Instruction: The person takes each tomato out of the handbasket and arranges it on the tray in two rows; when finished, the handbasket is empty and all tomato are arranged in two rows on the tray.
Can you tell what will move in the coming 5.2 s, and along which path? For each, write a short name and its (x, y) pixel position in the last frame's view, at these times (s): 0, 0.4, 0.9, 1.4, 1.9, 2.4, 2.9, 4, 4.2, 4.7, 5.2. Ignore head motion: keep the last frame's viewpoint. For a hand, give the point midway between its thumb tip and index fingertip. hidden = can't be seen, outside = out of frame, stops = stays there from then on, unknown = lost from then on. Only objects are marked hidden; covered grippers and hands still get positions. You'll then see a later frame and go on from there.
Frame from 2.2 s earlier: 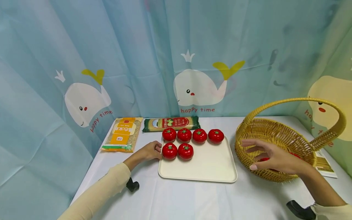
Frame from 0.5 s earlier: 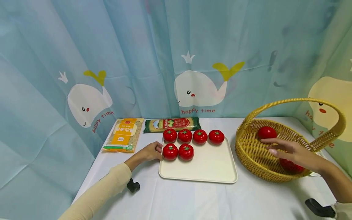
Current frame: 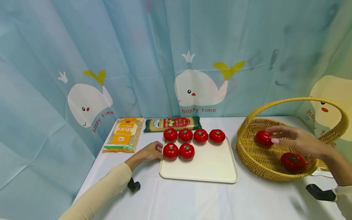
red tomato: (265, 138) (265, 138) (265, 138) (265, 138) (265, 138) (265, 138) (264, 135) (266, 136) (268, 137) (267, 141) (263, 147)
right hand: (277, 136) (275, 128) (272, 126) (268, 129) (267, 134) (268, 135) (267, 132) (271, 133) (273, 134) (272, 141) (269, 147)

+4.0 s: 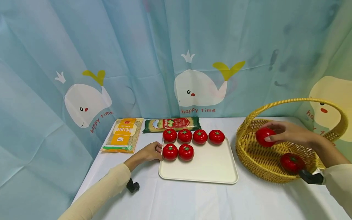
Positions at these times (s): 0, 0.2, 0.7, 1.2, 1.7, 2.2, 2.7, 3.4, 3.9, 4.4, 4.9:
red tomato: (266, 137) (268, 138) (267, 142) (264, 148) (255, 152) (245, 154) (236, 155) (226, 156) (221, 154) (218, 155) (214, 156)
right hand: (271, 134) (272, 134) (272, 141) (269, 148) (259, 151) (248, 154) (239, 157) (228, 154) (222, 149) (220, 153) (218, 153)

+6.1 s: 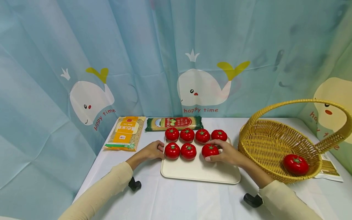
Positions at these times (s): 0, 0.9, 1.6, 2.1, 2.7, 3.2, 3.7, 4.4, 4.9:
red tomato: (296, 164) (296, 164) (296, 164) (296, 164) (296, 164) (296, 164) (296, 164) (286, 158) (253, 139)
right hand: (213, 151) (209, 153) (211, 151) (210, 153) (219, 153) (255, 151) (291, 146) (283, 146) (280, 139)

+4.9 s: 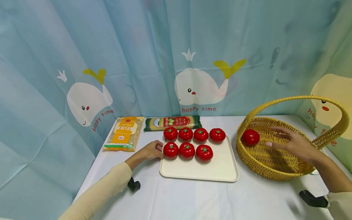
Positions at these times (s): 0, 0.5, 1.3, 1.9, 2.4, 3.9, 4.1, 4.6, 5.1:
red tomato: (251, 137) (251, 137) (251, 137) (251, 137) (250, 137) (261, 134) (262, 134) (264, 140) (259, 144)
right hand: (277, 136) (271, 124) (262, 126) (256, 132) (254, 135) (265, 131) (267, 132) (268, 138) (263, 142)

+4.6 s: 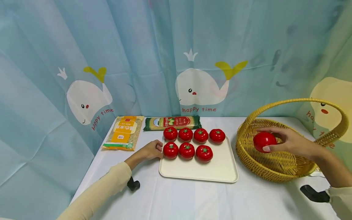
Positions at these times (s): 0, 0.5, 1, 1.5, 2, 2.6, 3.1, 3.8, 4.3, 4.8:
red tomato: (265, 142) (259, 145) (252, 146) (242, 149) (233, 151) (225, 155) (223, 155) (221, 156) (222, 157) (223, 154)
right hand: (269, 139) (263, 143) (254, 146) (244, 148) (235, 148) (227, 150) (224, 152) (225, 156) (226, 155) (227, 154)

